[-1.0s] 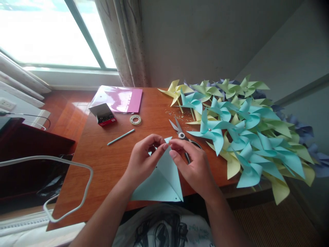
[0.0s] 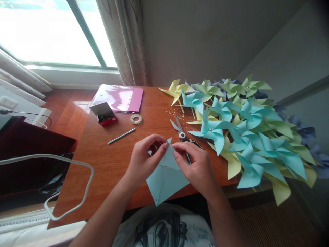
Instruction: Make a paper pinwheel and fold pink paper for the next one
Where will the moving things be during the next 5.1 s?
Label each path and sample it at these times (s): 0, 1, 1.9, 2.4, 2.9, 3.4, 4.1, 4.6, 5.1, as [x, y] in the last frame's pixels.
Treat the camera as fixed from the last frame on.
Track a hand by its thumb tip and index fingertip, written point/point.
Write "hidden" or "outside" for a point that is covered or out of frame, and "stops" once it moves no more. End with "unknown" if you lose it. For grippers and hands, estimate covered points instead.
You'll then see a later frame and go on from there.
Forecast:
light blue pinwheel paper: [166, 174] [173, 158] [181, 153] [172, 145] stops
left hand: [170, 145]/[167, 147] [154, 133]/[156, 137] [166, 147]/[169, 141] [163, 141]/[163, 140] [150, 131]/[149, 131] [110, 115]/[111, 113] [110, 116]/[113, 116] unknown
right hand: [176, 152]/[170, 149] [188, 143]/[187, 141] [208, 137]/[209, 134] [191, 142]/[188, 138] [188, 142]/[186, 142] stops

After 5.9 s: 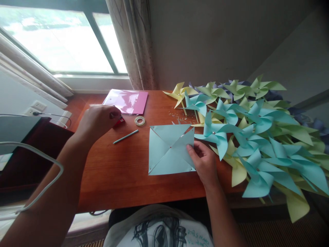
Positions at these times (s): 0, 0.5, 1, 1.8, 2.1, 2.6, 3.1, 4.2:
small metal pin: hidden [127, 124] [132, 121] hidden hidden [171, 145] stops
left hand: [119, 116]/[120, 117] [126, 123]/[126, 125] [135, 121]/[135, 121] [155, 132]/[153, 129] [165, 143]/[161, 143] [168, 155]/[163, 151] [170, 157]/[168, 153] [169, 156]/[165, 155]
right hand: [187, 146]/[186, 147] [187, 146]/[186, 147] [187, 146]/[186, 147] [193, 144]/[194, 144] [190, 142]/[190, 141] stops

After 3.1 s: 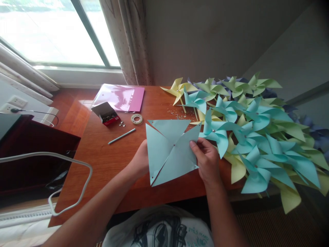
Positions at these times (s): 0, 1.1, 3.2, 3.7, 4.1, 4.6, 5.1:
right hand: [190, 142]/[190, 142] [190, 142]/[189, 142] [190, 143]/[189, 144] [189, 144]/[188, 144] [190, 143]/[189, 144] [192, 143]/[191, 144] [197, 142]/[198, 133]

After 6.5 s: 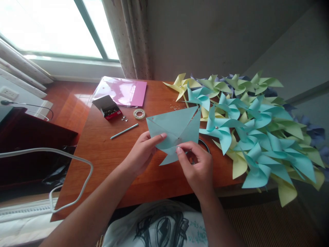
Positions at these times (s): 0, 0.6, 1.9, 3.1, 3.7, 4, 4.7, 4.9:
left hand: [169, 135]/[170, 136] [171, 137]/[173, 139] [179, 145]/[171, 137] [174, 140]/[166, 136] [178, 146]/[170, 140] stops
right hand: [178, 149]/[176, 153] [184, 145]/[182, 151] [180, 141]/[178, 151] [188, 161]/[178, 160] [177, 148]/[177, 154] [178, 146]/[178, 152] stops

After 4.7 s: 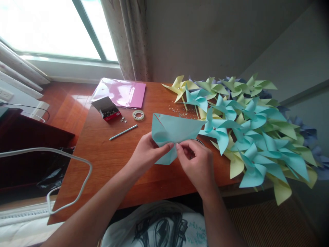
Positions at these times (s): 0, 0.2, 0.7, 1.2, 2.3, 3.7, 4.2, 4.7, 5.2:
light blue pinwheel paper: [173, 136] [173, 136] [177, 139] [171, 138] [169, 137] [166, 140] stops
left hand: [178, 146]/[171, 142] [177, 147]/[169, 143] [176, 146]/[170, 138] [175, 144]/[168, 138] [176, 143]/[170, 137] [170, 145]/[170, 142] [173, 143]/[168, 141] [175, 142]/[167, 138] [175, 143]/[171, 133]
right hand: [179, 146]/[179, 153] [179, 146]/[178, 152] [202, 131]/[203, 129] [190, 144]/[187, 142] [180, 144]/[173, 144] [172, 128]/[166, 129] [176, 141]/[175, 132] [177, 140]/[174, 127] [177, 139]/[171, 128]

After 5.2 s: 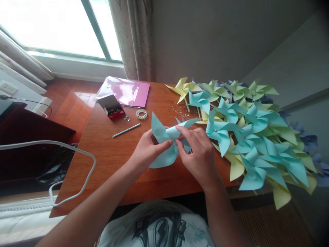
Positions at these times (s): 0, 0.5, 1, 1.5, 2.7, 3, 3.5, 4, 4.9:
light blue pinwheel paper: [171, 140] [173, 138] [175, 139] [176, 140] [176, 142] [176, 143] [177, 144] [178, 145] [176, 142]
left hand: [179, 142]/[174, 133] [178, 139]/[171, 132] [178, 144]/[174, 134] [180, 145]/[175, 134] [178, 144]/[172, 142] [178, 145]/[175, 142] [178, 147]/[176, 143] [178, 149]/[176, 144] [177, 145]/[175, 142]
right hand: [180, 139]/[174, 128] [191, 137]/[194, 126] [179, 143]/[183, 148] [180, 144]/[184, 149] [177, 147]/[178, 146] [178, 147]/[177, 146] [179, 148]/[178, 147] [178, 149]/[178, 148] [182, 144]/[182, 145]

